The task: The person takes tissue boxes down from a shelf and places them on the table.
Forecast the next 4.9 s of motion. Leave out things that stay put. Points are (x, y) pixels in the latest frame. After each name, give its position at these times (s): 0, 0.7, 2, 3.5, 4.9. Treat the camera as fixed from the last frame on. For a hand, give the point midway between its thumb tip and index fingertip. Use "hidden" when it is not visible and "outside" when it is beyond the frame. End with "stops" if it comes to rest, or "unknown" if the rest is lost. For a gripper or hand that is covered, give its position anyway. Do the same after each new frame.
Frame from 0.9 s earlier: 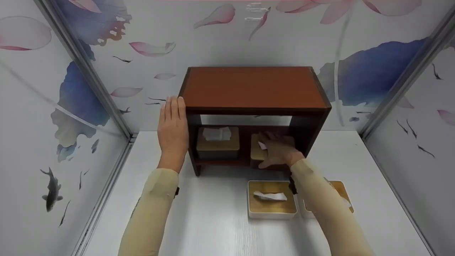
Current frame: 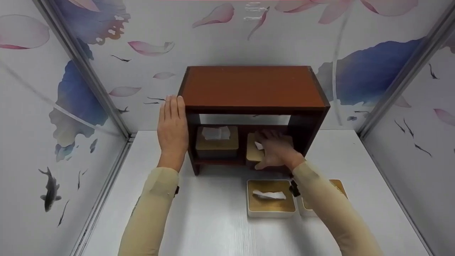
dark tissue box with wooden lid: (269, 149) (262, 163) (226, 187) (221, 196) (221, 197)
right hand: (257, 151) (251, 163) (216, 188) (212, 197) (235, 150)

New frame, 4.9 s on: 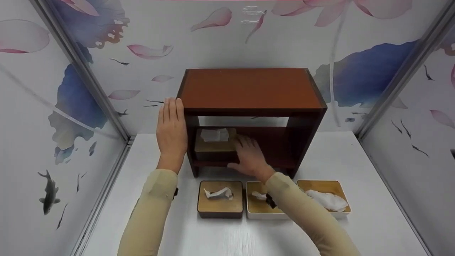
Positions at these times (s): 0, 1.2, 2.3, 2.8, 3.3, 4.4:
dark tissue box with wooden lid: (216, 144) (214, 142) (225, 151) (225, 151) (225, 155) (220, 172)
left hand: (182, 112) (182, 112) (182, 112) (181, 112) (181, 112) (170, 140)
right hand: (234, 152) (229, 144) (239, 151) (238, 153) (238, 157) (231, 172)

